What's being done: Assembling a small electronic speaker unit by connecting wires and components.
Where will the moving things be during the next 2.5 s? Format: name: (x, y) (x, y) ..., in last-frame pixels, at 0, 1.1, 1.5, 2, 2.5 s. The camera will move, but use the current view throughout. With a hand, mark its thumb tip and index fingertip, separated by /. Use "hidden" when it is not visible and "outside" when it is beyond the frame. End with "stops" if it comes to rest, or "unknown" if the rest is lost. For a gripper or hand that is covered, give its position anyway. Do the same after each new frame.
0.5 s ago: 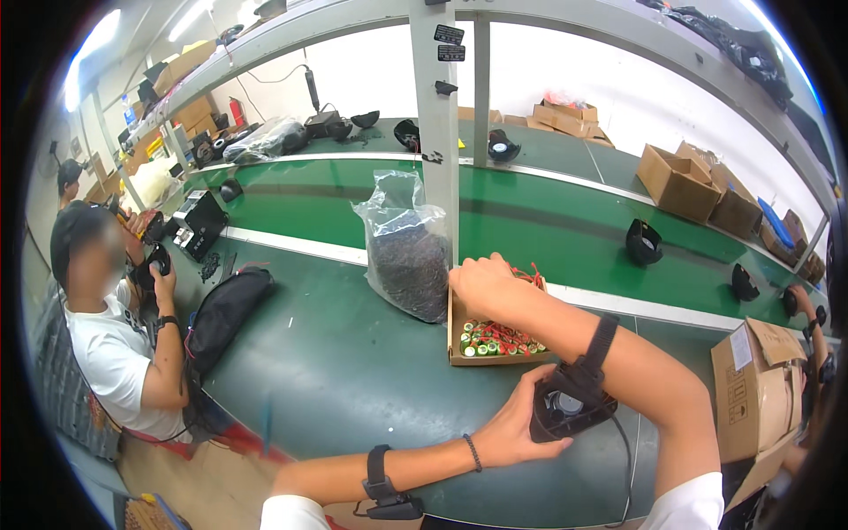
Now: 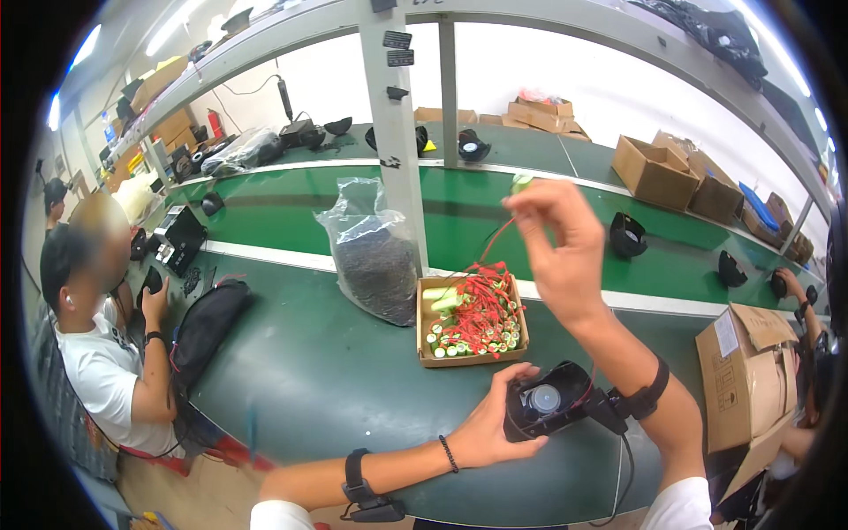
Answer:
green battery with red wires: (521, 185) (510, 241) (558, 215) (612, 265) (550, 413)
green battery with red wires: hidden (526, 309) (501, 377) stops
green battery with red wires: hidden (509, 295) (494, 329) (514, 293) (514, 293)
right hand: (518, 215)/(512, 205) (526, 253)/(514, 236) (546, 230)/(558, 221) (606, 274)/(615, 249) (553, 422)/(564, 406)

